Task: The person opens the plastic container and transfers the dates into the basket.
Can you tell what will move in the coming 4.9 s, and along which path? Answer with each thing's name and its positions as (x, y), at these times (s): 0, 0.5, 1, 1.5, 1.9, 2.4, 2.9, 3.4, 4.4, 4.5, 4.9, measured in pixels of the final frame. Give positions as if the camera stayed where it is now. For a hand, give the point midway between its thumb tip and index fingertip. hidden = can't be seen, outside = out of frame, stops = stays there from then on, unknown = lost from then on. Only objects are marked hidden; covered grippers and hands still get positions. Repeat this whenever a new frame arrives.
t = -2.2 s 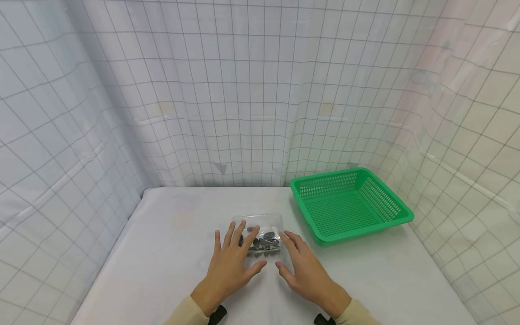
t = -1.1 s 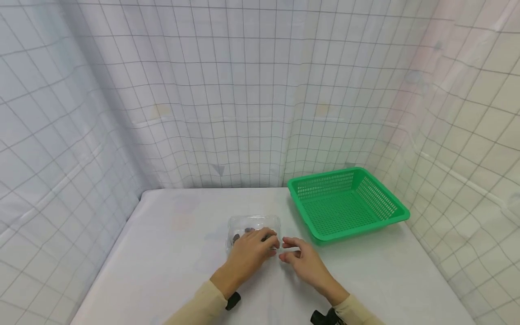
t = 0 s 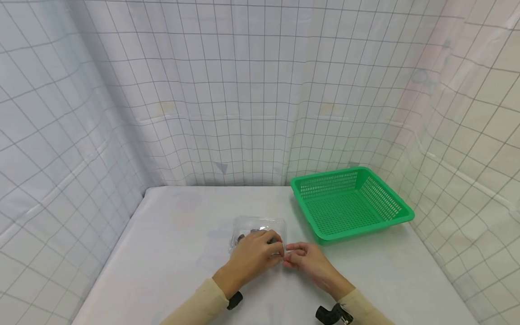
clear plastic clamshell container: (258, 237) (258, 240) (259, 240) (260, 239) (261, 240) (261, 242) (268, 242) (267, 244) (263, 246) stops
left hand: (274, 256) (275, 258) (277, 260) (273, 264) (275, 255) (273, 256) (251, 242) (245, 246) (232, 230) (237, 238) (242, 250)
right hand: (277, 252) (275, 259) (275, 264) (277, 264) (278, 264) (279, 264) (282, 265) (280, 263) (281, 259) (281, 259) (285, 255)

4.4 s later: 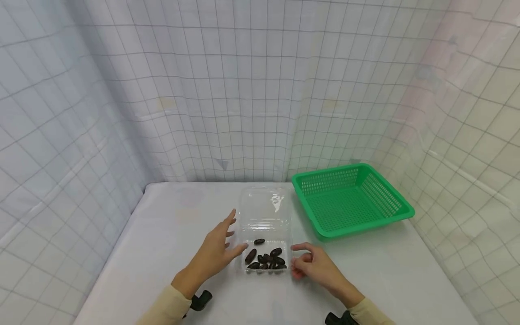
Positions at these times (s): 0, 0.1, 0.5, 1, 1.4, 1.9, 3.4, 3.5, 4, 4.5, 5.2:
dark brown date: (251, 256) (251, 256) (251, 256) (251, 256) (251, 256) (251, 256) (250, 261) (250, 261) (253, 255) (260, 243) (281, 221)
left hand: (234, 228) (239, 235) (243, 247) stops
right hand: (282, 256) (282, 256) (286, 252) (272, 245) (253, 244) (247, 242) (241, 258) (241, 257) (246, 252) (255, 240) (275, 220)

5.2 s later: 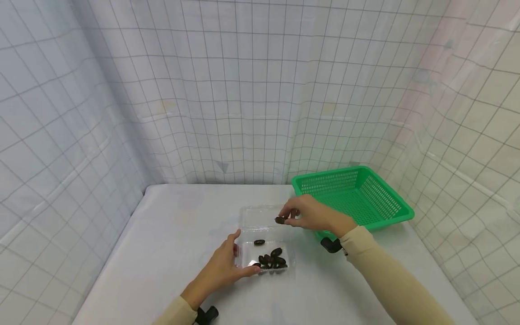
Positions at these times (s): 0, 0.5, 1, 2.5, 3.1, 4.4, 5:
dark brown date: (280, 220) (295, 205) (313, 191) (324, 204) stops
right hand: (275, 221) (289, 205) (306, 192) (317, 191) (295, 200) (260, 252) (257, 264)

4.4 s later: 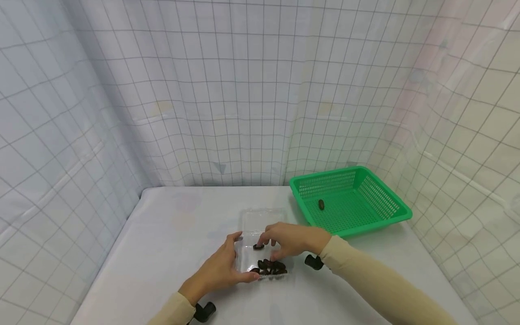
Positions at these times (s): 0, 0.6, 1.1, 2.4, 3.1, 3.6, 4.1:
right hand: (257, 254) (254, 265) (254, 266) (254, 265) (255, 263) stops

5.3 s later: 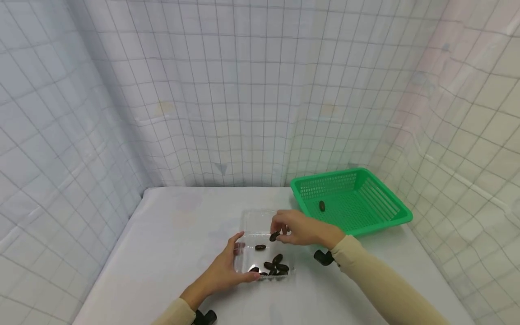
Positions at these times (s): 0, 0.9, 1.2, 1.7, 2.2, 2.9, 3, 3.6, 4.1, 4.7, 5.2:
dark brown date: (274, 237) (300, 202) (306, 196) (308, 192) (312, 191) (311, 210) stops
right hand: (267, 238) (293, 204) (299, 199) (301, 194) (306, 193) (311, 196) (312, 197) (303, 206) (287, 217) (270, 239) (263, 254)

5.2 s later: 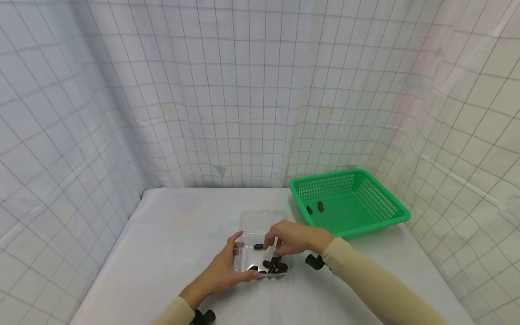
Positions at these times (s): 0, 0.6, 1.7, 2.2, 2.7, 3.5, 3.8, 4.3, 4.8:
dark brown date: (276, 258) (272, 261) (268, 263) (266, 258) (265, 256) (265, 249) (265, 249) (268, 247) (272, 240)

